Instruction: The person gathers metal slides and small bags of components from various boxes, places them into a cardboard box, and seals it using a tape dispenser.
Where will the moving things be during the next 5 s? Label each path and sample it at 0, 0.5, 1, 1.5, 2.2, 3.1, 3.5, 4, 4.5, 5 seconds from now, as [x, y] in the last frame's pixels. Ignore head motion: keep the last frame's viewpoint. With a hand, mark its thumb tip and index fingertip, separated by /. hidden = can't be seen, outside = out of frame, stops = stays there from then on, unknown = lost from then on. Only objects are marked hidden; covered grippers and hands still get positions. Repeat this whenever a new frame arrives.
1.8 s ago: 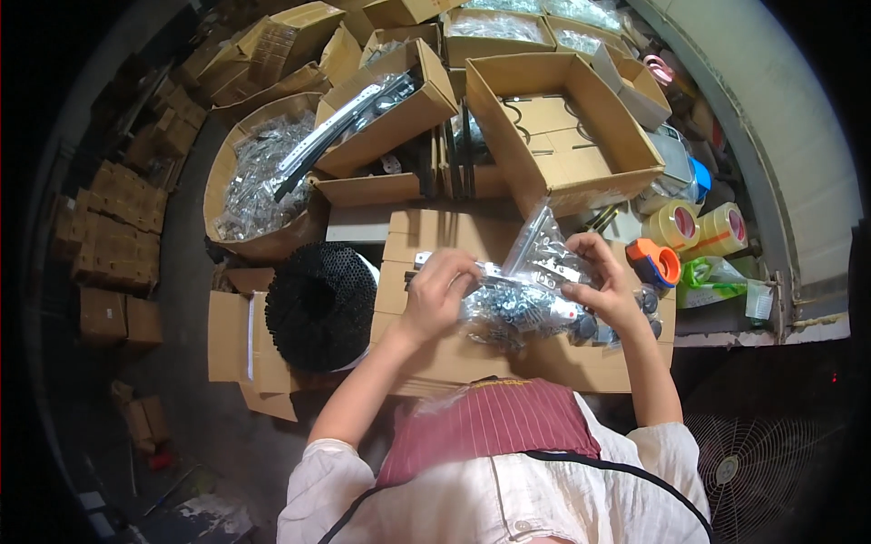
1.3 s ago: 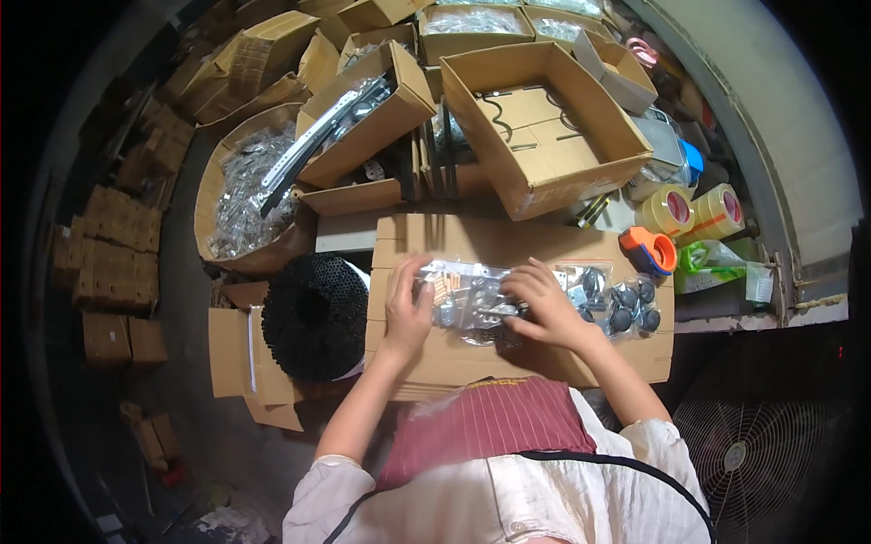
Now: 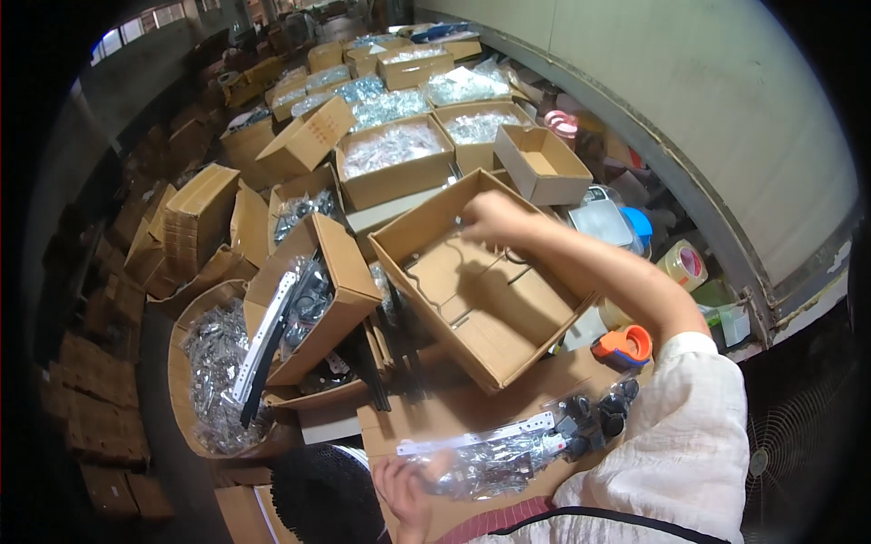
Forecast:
black wavy metal hooks: [497, 254] [493, 251] [478, 232] [510, 261] [620, 399] [627, 399] [627, 399] hidden hidden hidden
black wavy metal hooks: [429, 295] [429, 295] [429, 295] [429, 295] [429, 295] [417, 311] [430, 291] [439, 284] [487, 243] [632, 432]
left hand: [413, 479]/[414, 471] [410, 479]/[401, 464] [411, 474]/[409, 465] [411, 475]/[406, 465] [408, 422]/[393, 392] [421, 294]/[408, 290] [429, 277]/[417, 279] [436, 277]/[427, 281] [489, 217]/[473, 225] [614, 448]/[624, 448]
right hand: [464, 236]/[464, 229] [493, 232]/[491, 240] [507, 261]/[502, 254] [509, 232]/[511, 228] [621, 408]/[628, 415] [642, 405]/[645, 394] [655, 390]/[654, 379] [623, 396]/[621, 387] [635, 396]/[634, 385] [594, 460]/[631, 414]

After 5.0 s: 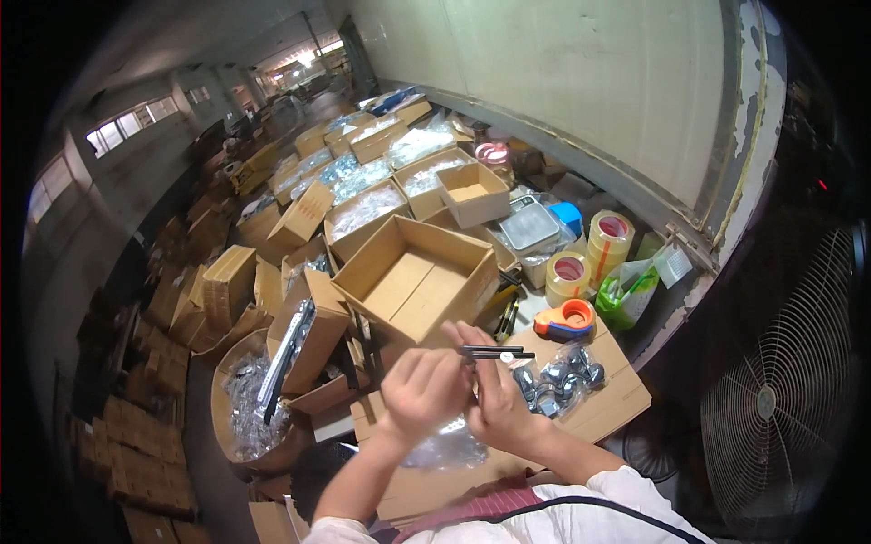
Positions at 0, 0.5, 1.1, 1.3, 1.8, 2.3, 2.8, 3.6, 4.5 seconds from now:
black wavy metal hooks: [487, 356] [453, 390] [429, 417] [426, 422] [428, 438] [437, 446] [470, 407] [565, 316] [557, 375]
left hand: [459, 364]/[459, 359] [411, 386]/[404, 379] [395, 408]/[398, 404] [383, 420]/[386, 417] [377, 449]/[380, 444] [395, 440]/[403, 438] [398, 448]/[402, 437] [377, 468]/[374, 462] [372, 477]/[367, 472]
right hand: [468, 386]/[464, 334] [496, 420]/[469, 392] [479, 426]/[462, 398] [463, 428]/[455, 405] [429, 463]/[426, 451] [446, 462]/[448, 450] [479, 402]/[472, 430] [567, 325]/[557, 338] [561, 389]/[550, 379]

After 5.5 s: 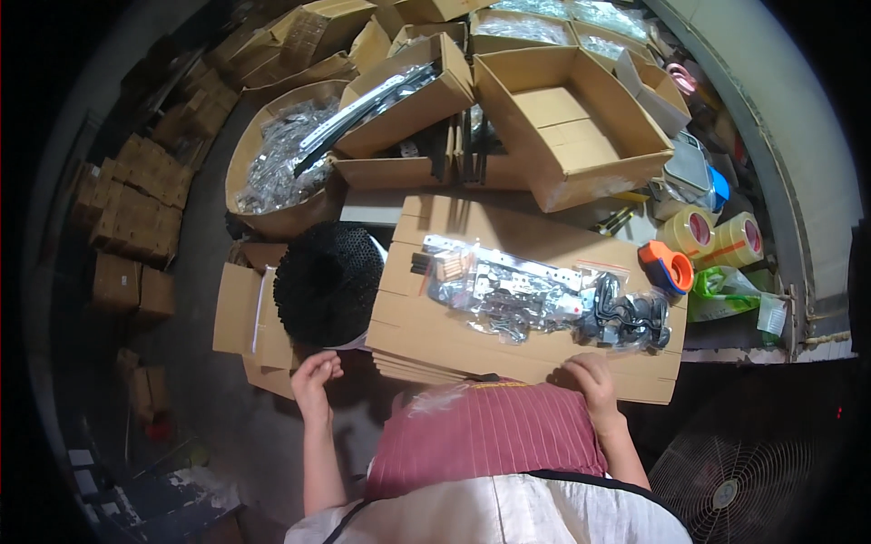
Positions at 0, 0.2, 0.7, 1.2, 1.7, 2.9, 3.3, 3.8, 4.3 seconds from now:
orange and blue tape dispenser: [667, 267] [667, 267] [667, 267] [667, 267] [667, 267] [667, 267] [650, 288] [644, 246] [651, 248]
long folding cardboard box: [528, 296] [528, 296] [528, 296] [528, 296] [534, 296] [523, 333] [530, 324] [525, 312] [527, 323]
left hand: [327, 363]/[331, 354] [331, 409]/[338, 396] [360, 438]/[362, 434] [361, 437]/[355, 439] [388, 357]/[393, 345] [440, 369]/[424, 365] [485, 276]/[489, 265] [503, 273]/[515, 255] [497, 312]/[508, 291]
right hand: [578, 381]/[573, 364] [539, 392]/[533, 378] [531, 389]/[520, 372] [518, 377]/[508, 347] [530, 383]/[517, 361] [547, 378]/[558, 379] [653, 312]/[661, 309] [648, 270]/[651, 261] [625, 315]/[612, 305]

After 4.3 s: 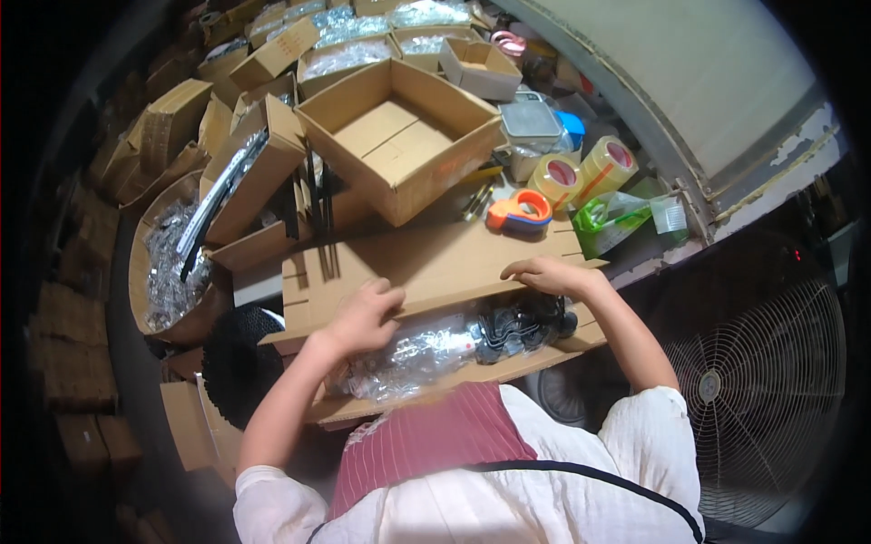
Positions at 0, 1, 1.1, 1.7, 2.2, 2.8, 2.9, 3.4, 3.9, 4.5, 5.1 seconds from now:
orange and blue tape dispenser: [520, 212] [520, 212] [520, 212] [520, 212] [520, 212] [520, 212] [520, 212] [520, 212] [520, 212] [518, 213] [553, 241]
long folding cardboard box: [442, 326] [447, 350] [447, 347] [437, 315] [437, 317] [454, 320] [458, 319] [453, 321] [451, 319] [453, 315] [446, 325]
left hand: [396, 332]/[398, 308] [402, 401]/[399, 347] [400, 401]/[399, 345] [406, 364]/[375, 298] [447, 353]/[440, 303] [461, 345]/[468, 302] [462, 342]/[469, 301] [466, 343]/[474, 302] stops
right hand: [520, 281]/[505, 278] [521, 357]/[495, 317] [527, 355]/[493, 317] [494, 336]/[492, 263] [491, 339]/[487, 274] [491, 336]/[492, 276] [517, 300]/[536, 255] [520, 288]/[534, 259] [525, 289]/[517, 264] [545, 233]/[543, 217] [545, 238]/[553, 219]

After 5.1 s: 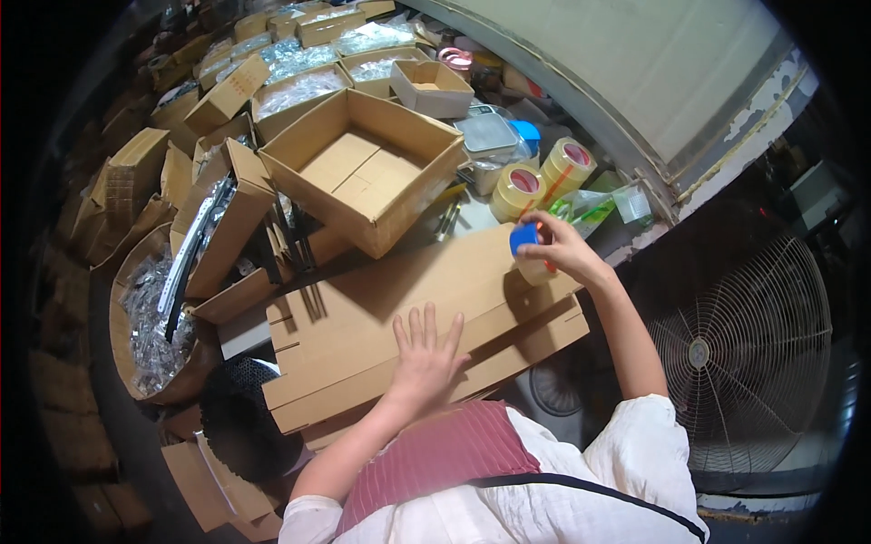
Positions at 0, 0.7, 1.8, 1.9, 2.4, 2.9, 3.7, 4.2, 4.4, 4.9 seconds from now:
orange and blue tape dispenser: [531, 250] [532, 293] [496, 245] [503, 247] [533, 300] [576, 353] [562, 362] [558, 364] [553, 359] [563, 370]
long folding cardboard box: [438, 347] [431, 350] [428, 359] [427, 353] [436, 348] [440, 345] [453, 334] [457, 327] [456, 327] [451, 331]
left hand: [467, 360]/[461, 317] [472, 360]/[465, 316] [474, 358]/[466, 316] [476, 363]/[470, 320] [466, 363]/[461, 320] [472, 365]/[465, 316] [489, 346]/[493, 308] [489, 347]/[495, 313] [501, 334]/[518, 305] [506, 331]/[525, 302]
right hand: [522, 248]/[527, 228] [568, 301]/[550, 285] [486, 232]/[493, 230] [494, 242]/[504, 241] [540, 308]/[539, 288] [574, 378]/[582, 342] [555, 392]/[565, 358] [551, 395]/[558, 357] [546, 386]/[551, 353] [555, 405]/[565, 371]

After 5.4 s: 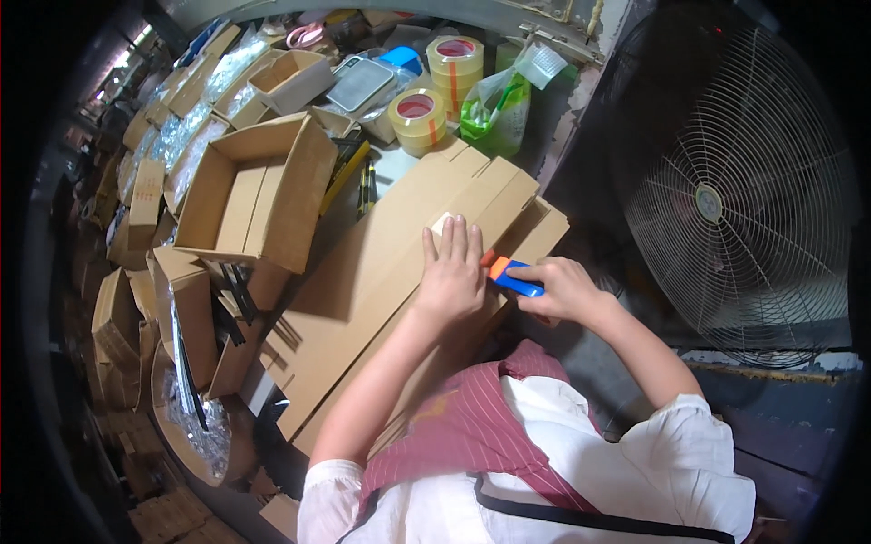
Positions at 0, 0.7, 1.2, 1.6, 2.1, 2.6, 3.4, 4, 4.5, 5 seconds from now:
orange and blue tape dispenser: [516, 279] [551, 283] [459, 358] [318, 376] [316, 324] [347, 384] [399, 420] [397, 415] [341, 352] [334, 278]
long folding cardboard box: [408, 296] [402, 316] [380, 340] [368, 351] [365, 362] [373, 368] [385, 354] [386, 342] [384, 343] [375, 342]
left hand: [480, 272]/[473, 228] [482, 279]/[445, 235] [376, 405]/[334, 373] [369, 398]/[344, 380] [387, 394]/[345, 375] [360, 396]/[333, 372] [378, 390]/[364, 357] [392, 384]/[352, 340] [386, 384]/[346, 340] [375, 403]/[319, 396]
right hand: [524, 298]/[514, 272] [554, 268]/[525, 274] [468, 358]/[450, 322] [303, 376]/[302, 342] [294, 325]/[305, 320] [329, 387]/[333, 356] [412, 440]/[391, 407] [396, 428]/[389, 397] [346, 371]/[340, 344] [364, 286]/[344, 297]

